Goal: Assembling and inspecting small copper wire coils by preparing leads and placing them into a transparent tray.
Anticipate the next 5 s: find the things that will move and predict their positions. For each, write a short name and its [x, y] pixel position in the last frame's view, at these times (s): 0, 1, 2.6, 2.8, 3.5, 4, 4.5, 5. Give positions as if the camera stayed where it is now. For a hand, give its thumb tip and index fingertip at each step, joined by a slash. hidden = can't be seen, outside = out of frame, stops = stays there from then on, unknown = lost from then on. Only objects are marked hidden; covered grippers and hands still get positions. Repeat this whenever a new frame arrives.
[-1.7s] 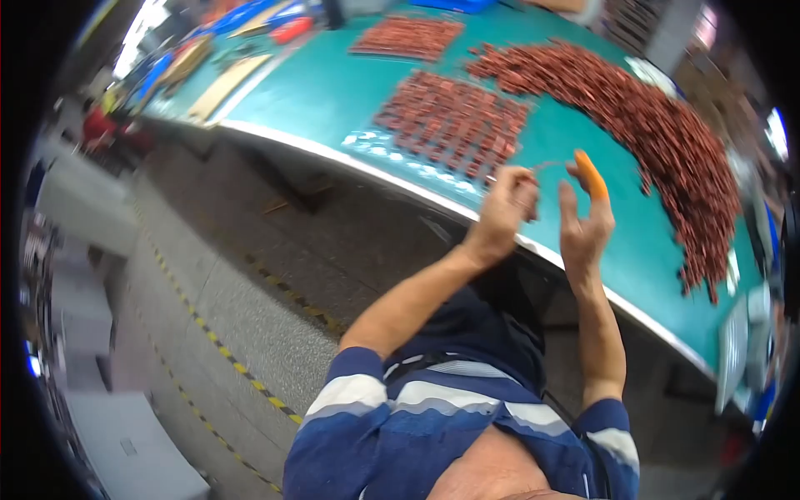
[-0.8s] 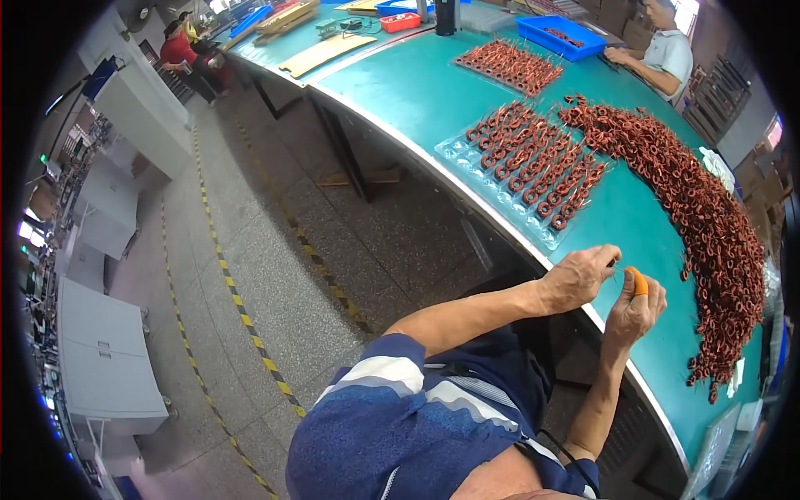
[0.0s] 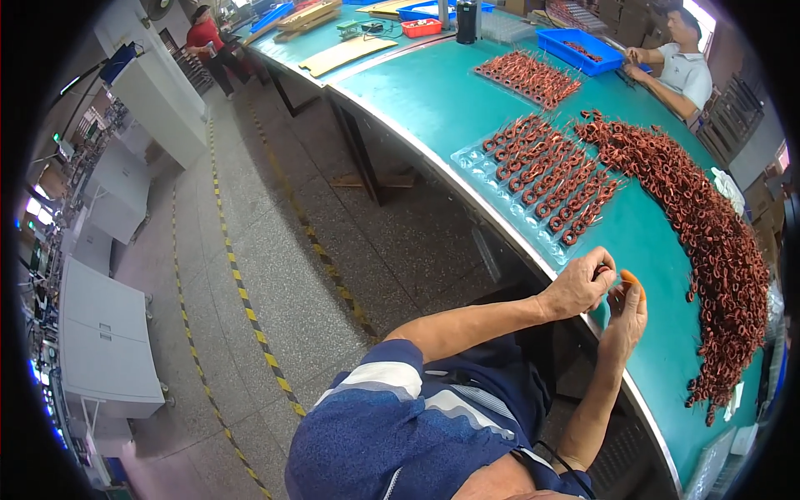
copper wire coil: [601, 271] [604, 282] [620, 299] [621, 301] [614, 293] [607, 287] stops
left hand: [615, 275]/[610, 276] [605, 292]/[610, 284] [621, 308]/[622, 294] [621, 315]/[624, 299] [607, 320]/[616, 311] [606, 301]/[609, 288] [607, 284]/[615, 275] [605, 284]/[609, 290]
right hand: [639, 286]/[625, 275] [629, 296]/[614, 295] [638, 301]/[626, 305] [636, 306]/[625, 309] [627, 309]/[624, 313] [624, 295]/[618, 296] [622, 292]/[619, 288] [624, 288]/[622, 280]

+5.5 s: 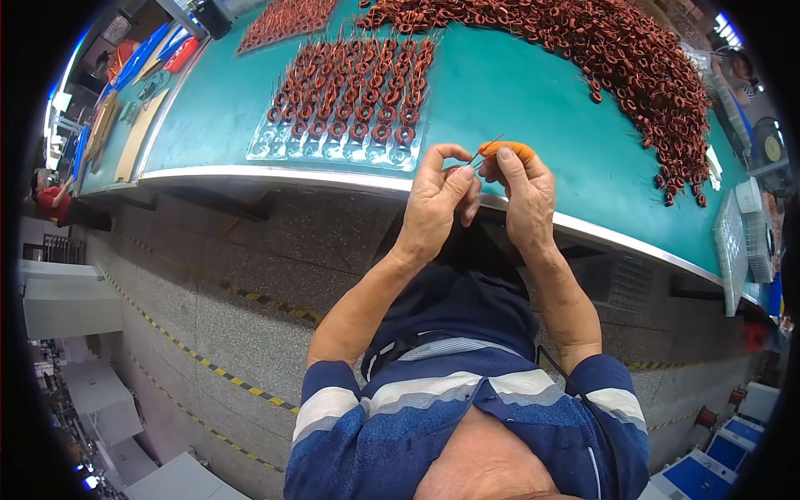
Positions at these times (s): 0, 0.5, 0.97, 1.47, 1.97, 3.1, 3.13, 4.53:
copper wire coil: [458, 171] [277, 130] stops
copper wire coil: hidden hidden [598, 89] [579, 80] [549, 111] [458, 173] [460, 172] [496, 162]
left hand: [465, 166]/[470, 160] [281, 121]/[279, 118] [286, 125]/[283, 121] [267, 143]/[264, 130] [378, 174]/[381, 161] [459, 163]/[464, 161] [461, 166]/[465, 163] [505, 170]/[497, 150]
right hand: [507, 147]/[488, 149] [604, 104]/[617, 97] [600, 95]/[606, 87] [580, 90]/[573, 78] [547, 114]/[549, 99] [516, 150]/[496, 148] [506, 153]/[489, 152] [523, 161]/[522, 151]

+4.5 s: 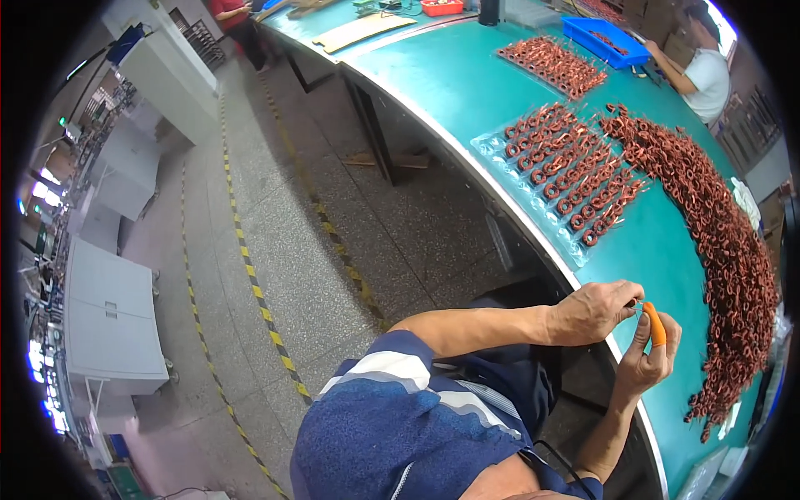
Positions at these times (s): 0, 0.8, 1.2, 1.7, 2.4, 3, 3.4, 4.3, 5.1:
copper wire coil: [630, 302] [632, 295] [629, 291] [622, 284] [625, 288] [611, 272] [612, 294] [594, 282] [602, 295]
left hand: [631, 313]/[637, 296] [639, 303]/[637, 298] [637, 297]/[634, 291] [629, 289]/[631, 289] [631, 298]/[640, 290] [616, 282]/[621, 271] [619, 293]/[611, 298] [596, 281]/[600, 285] [606, 302]/[607, 287]
right hand: [646, 315]/[650, 309] [658, 301]/[647, 302] [654, 293]/[643, 298] [656, 294]/[641, 292] [636, 297]/[622, 292] [652, 284]/[629, 282] [637, 295]/[625, 297] [610, 291]/[607, 289] [619, 297]/[605, 302]

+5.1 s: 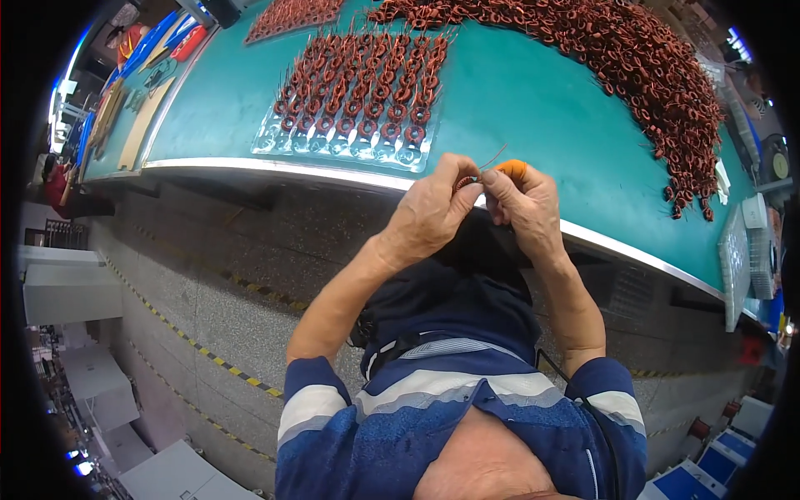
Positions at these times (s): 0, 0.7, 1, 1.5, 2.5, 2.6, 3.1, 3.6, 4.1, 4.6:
copper wire coil: [470, 182] [456, 192] [454, 186] [438, 192] [273, 127] stops
transparent plastic tray of coils: [358, 99] [358, 99] [358, 99] [358, 99] [358, 99] [358, 99] [361, 107] [356, 104] [343, 109] [343, 109]
left hand: [478, 187]/[471, 170] [456, 203]/[458, 196] [460, 193]/[455, 179] [445, 188]/[448, 176] [272, 120]/[271, 118] [274, 118]/[273, 115] [265, 142]/[267, 125] [259, 152]/[259, 135] [259, 159]/[263, 146] [258, 158]/[265, 146]
right hand: [489, 171]/[482, 184] [481, 181]/[478, 190] [481, 177]/[476, 188] [463, 181]/[464, 188] [555, 170]/[548, 165] [559, 169]/[552, 163] [474, 126]/[478, 104] [448, 111]/[447, 98] outside [409, 17]/[410, 15]

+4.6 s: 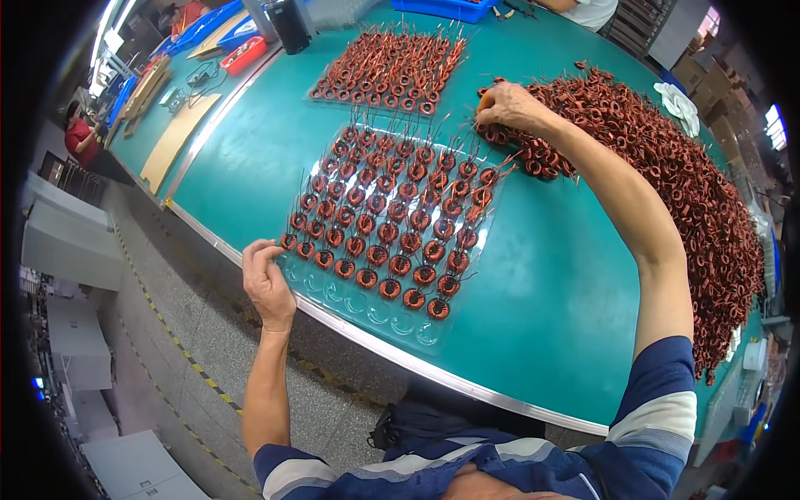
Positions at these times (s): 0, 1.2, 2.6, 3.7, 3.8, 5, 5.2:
copper wire coil: [484, 115] [454, 279] [432, 308] [430, 283] [428, 280] [424, 279] [415, 277]
left hand: [268, 260]/[277, 249] [479, 300]/[453, 254] [455, 320]/[464, 301] [437, 292]/[444, 263] [438, 292]/[446, 265] [438, 280]/[438, 262] [428, 279]/[428, 263]
right hand: [480, 120]/[481, 114] [481, 249]/[472, 250] [462, 282]/[462, 266] [468, 278]/[473, 258] [472, 278]/[479, 258] [464, 262]/[465, 259] [468, 257]/[465, 265]

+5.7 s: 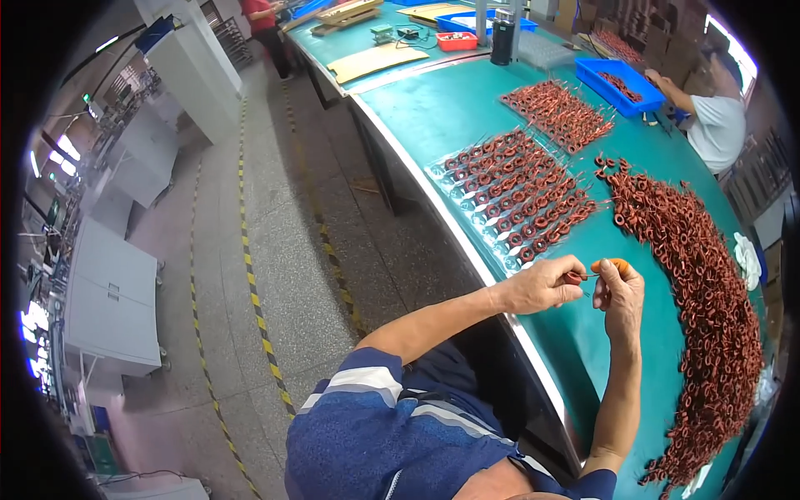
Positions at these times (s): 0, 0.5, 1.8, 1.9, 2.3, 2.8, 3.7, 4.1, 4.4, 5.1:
copper wire coil: [571, 278] [576, 266] [578, 269] [577, 271] [576, 270] [574, 269] [440, 152] [435, 167] [447, 168] [447, 168]
left hand: [582, 286]/[583, 277] [586, 270]/[591, 274] [571, 283]/[580, 270] [566, 283]/[574, 272] [582, 244]/[597, 241] [578, 262]/[582, 265] [448, 147]/[448, 146] [441, 160]/[441, 157] [460, 204]/[463, 189] [451, 416]/[467, 416]
right hand: [605, 260]/[596, 270] [610, 263]/[604, 261] [593, 270]/[583, 280] [589, 271]/[581, 281] [614, 253]/[605, 263] [594, 261]/[587, 253] [589, 258]/[583, 256] [591, 264]/[584, 262] [595, 256]/[590, 257] [461, 465]/[467, 456]

